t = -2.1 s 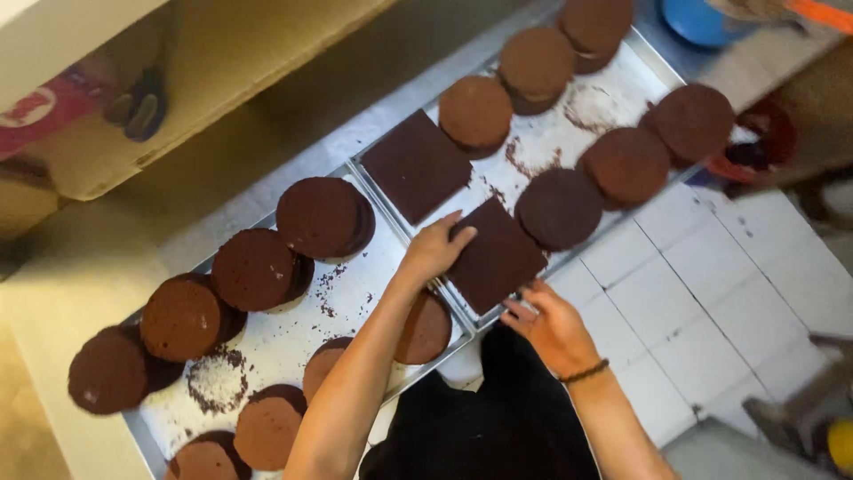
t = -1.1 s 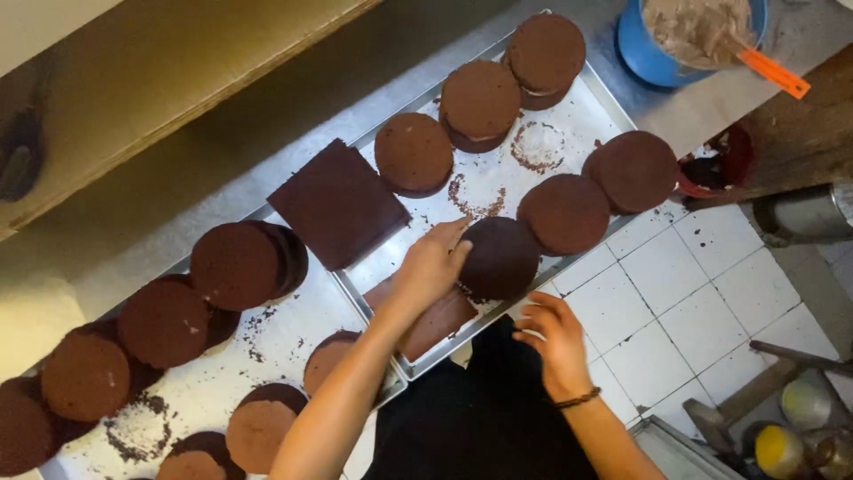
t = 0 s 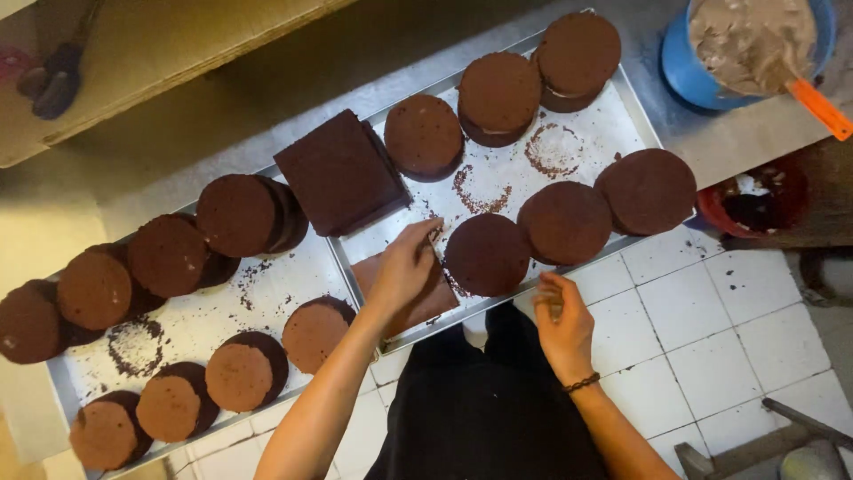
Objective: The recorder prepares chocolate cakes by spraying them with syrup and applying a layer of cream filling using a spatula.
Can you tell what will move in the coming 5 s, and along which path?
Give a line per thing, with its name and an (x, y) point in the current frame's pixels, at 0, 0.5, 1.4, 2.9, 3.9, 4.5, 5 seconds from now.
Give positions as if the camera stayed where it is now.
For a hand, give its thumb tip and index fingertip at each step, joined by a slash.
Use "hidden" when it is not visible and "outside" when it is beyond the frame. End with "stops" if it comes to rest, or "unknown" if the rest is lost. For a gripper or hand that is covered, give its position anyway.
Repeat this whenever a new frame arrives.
dark round chocolate cake layer: (486, 255) (486, 255) (487, 255) (415, 131) stops
round chocolate cake layer: (565, 223) (565, 223) (565, 223) (578, 230) (566, 224) (561, 226) (524, 122)
left hand: (432, 252)/(446, 222) (435, 255)/(440, 220) (468, 252)/(449, 216) (524, 248)/(555, 235) (526, 189)/(536, 158) (539, 200)/(539, 172) (493, 104)/(499, 55)
right hand: (540, 299)/(543, 272) (543, 297)/(547, 269) (532, 279)/(536, 253) (616, 275)/(614, 252) (602, 279)/(605, 262) (600, 263)/(604, 247) (581, 151)/(574, 133)

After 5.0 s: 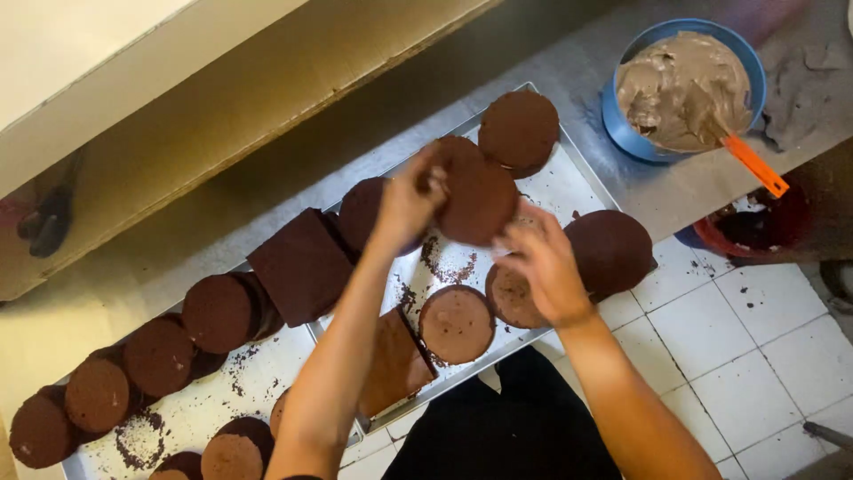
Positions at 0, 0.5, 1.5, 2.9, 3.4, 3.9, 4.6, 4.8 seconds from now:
round chocolate cake layer: (473, 199) (447, 166) (447, 166) (447, 166) (447, 166) (447, 166) (447, 166) hidden
round chocolate cake layer: (609, 251) (609, 251) (610, 253) (522, 114) (522, 114) (522, 114) hidden hidden
left hand: (439, 189)/(438, 145) (557, 219)/(561, 189) (569, 240)/(570, 212) (578, 251)/(582, 193) (668, 112)/(599, 76) unknown
right hand: (521, 229)/(518, 208) (665, 253)/(676, 237) (644, 290)/(654, 273) (736, 309)/(752, 281) (526, 136)/(510, 127) (627, 94)/(607, 92) outside outside

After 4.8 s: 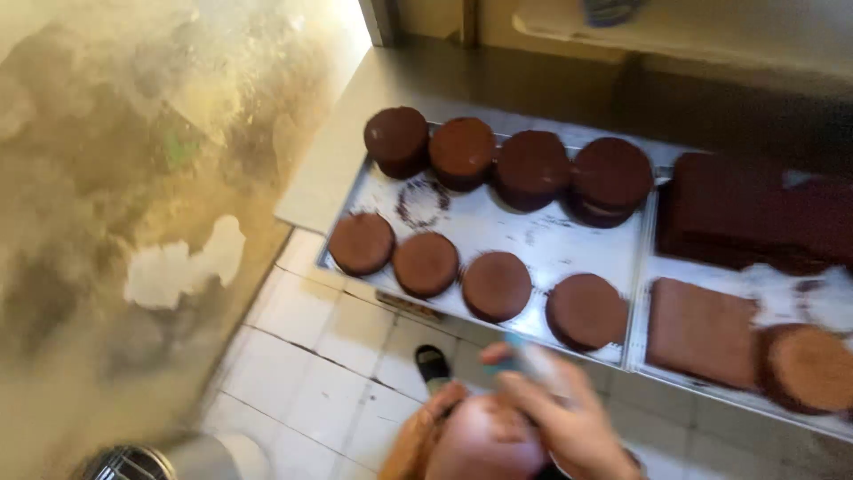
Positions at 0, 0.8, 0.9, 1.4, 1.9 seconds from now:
pink syrup spray bottle: (490, 429) (265, 265) (231, 269) (159, 250) (142, 244)
left hand: (445, 409)/(467, 401) (312, 273)/(315, 316) (289, 281)/(287, 324) (237, 271)/(228, 314) (227, 262)/(217, 305)
right hand: (508, 377)/(494, 361) (327, 245)/(338, 243) (300, 257)/(311, 258) (228, 238)/(234, 246) (207, 224)/(217, 231)

